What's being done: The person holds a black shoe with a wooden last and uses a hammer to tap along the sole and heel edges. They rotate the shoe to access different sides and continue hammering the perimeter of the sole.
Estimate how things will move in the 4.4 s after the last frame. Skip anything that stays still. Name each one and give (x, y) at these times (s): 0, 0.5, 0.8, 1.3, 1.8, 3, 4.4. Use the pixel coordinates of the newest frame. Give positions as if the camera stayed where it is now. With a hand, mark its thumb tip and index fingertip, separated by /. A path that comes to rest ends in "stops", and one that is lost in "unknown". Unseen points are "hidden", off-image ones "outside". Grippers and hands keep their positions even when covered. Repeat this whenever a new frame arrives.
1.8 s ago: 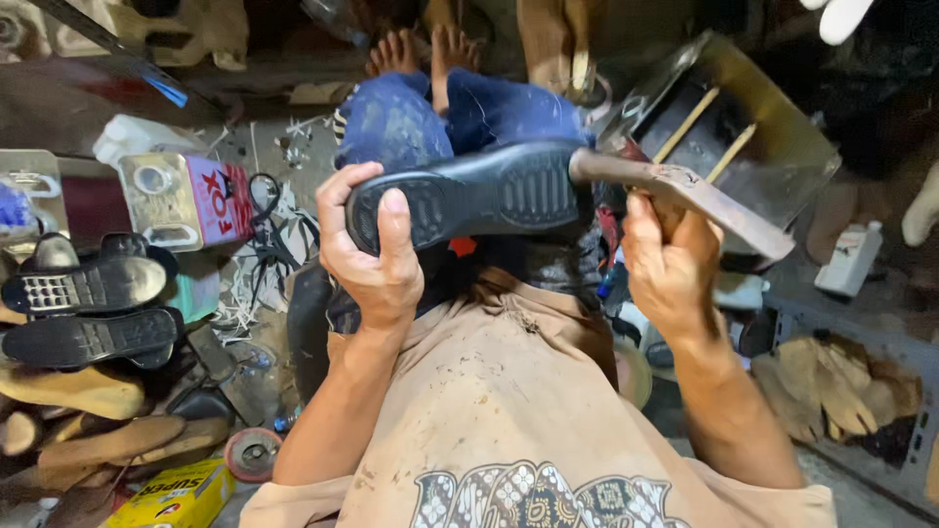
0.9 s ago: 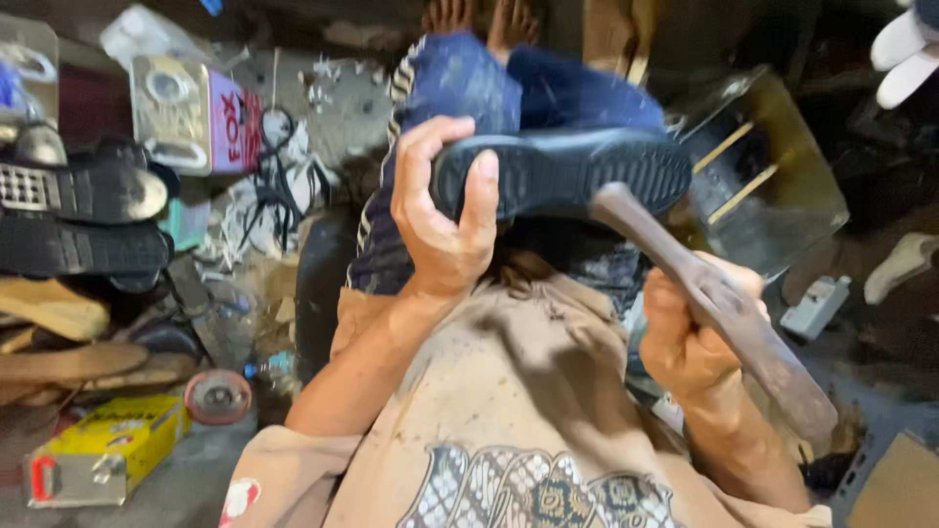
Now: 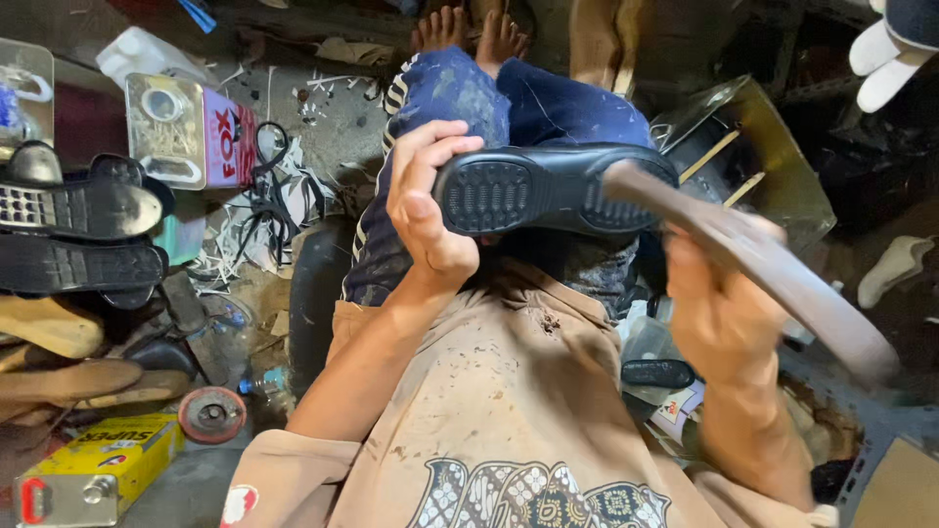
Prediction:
black shoe on wooden last: (555, 189) (549, 188) (547, 187) (549, 200) (569, 192) (533, 164) (544, 167)
metal cobbler's hammer: (741, 246) (593, 260) (568, 247) (657, 268) (775, 233) (695, 333) (690, 295)
left hand: (411, 207)/(478, 154) (393, 218)/(470, 160) (394, 224)/(471, 163) (448, 187)/(467, 158) (465, 178)/(486, 153) (516, 174)/(515, 173) (516, 152)/(526, 151)
right hand: (688, 258)/(687, 238) (627, 314)/(629, 332) (569, 254)/(592, 267) (610, 259)/(637, 263) (735, 244)/(717, 280) (642, 313)/(645, 271) (620, 259)/(630, 241)

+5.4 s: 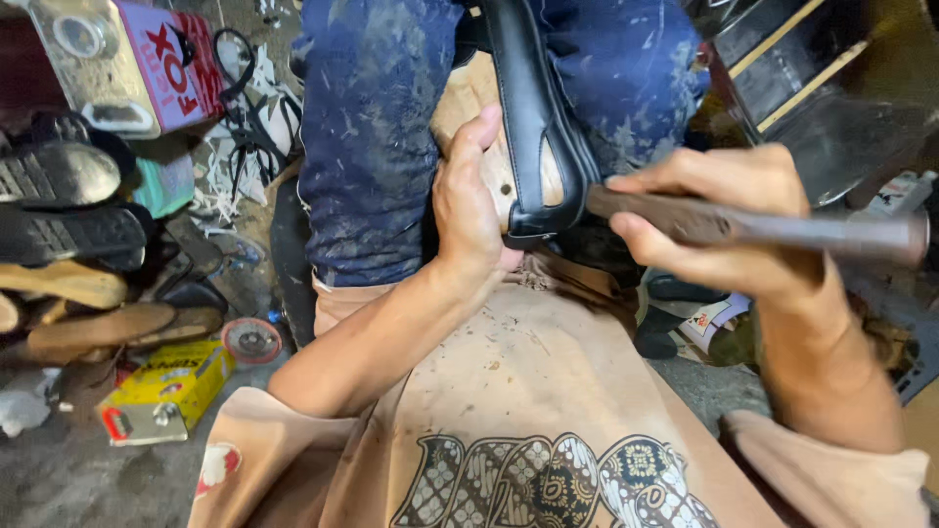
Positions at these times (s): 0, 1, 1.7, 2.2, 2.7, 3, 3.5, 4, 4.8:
black shoe on wooden last: (528, 117) (530, 125) (540, 130) (532, 192) (522, 183) (524, 187) (528, 181) stops
metal cobbler's hammer: (726, 227) (702, 217) (715, 209) (710, 317) (666, 324) (665, 305) (676, 291) (718, 269) (687, 264)
left hand: (487, 122)/(506, 111) (509, 155)/(506, 124) (513, 163)/(517, 125) (519, 223)/(512, 158) (497, 197)/(514, 158) (506, 202)/(521, 166) (511, 198)/(523, 164) (550, 203)/(505, 82) (532, 177)/(490, 110)
right hand: (619, 226)/(620, 202) (598, 229)/(597, 207) (603, 207)/(604, 182) (622, 309)/(621, 264) (590, 306)/(592, 260) (591, 290)/(589, 260) (597, 274)/(600, 235) (629, 270)/(628, 231) (600, 248)/(606, 219)

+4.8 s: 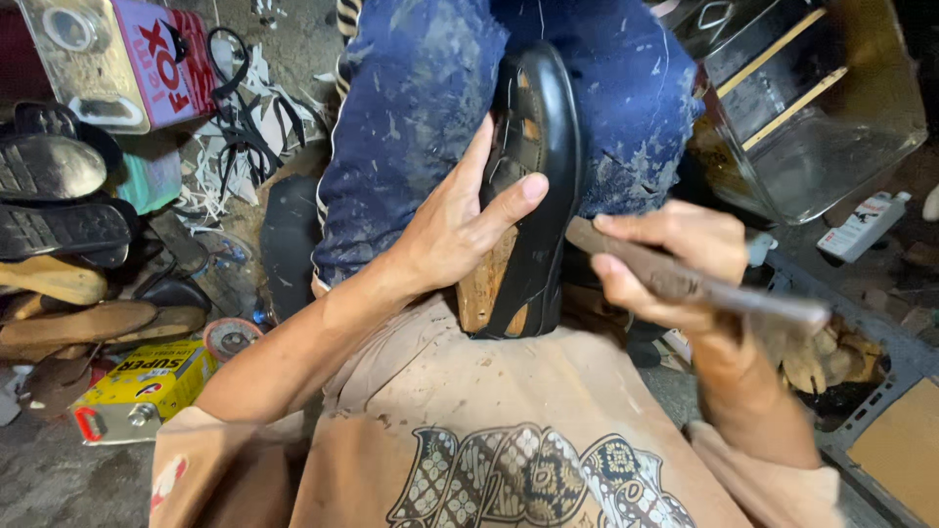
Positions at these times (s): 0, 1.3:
metal cobbler's hammer: (682, 280) (701, 256)
right hand: (598, 262)/(605, 232) (613, 236)/(621, 204)

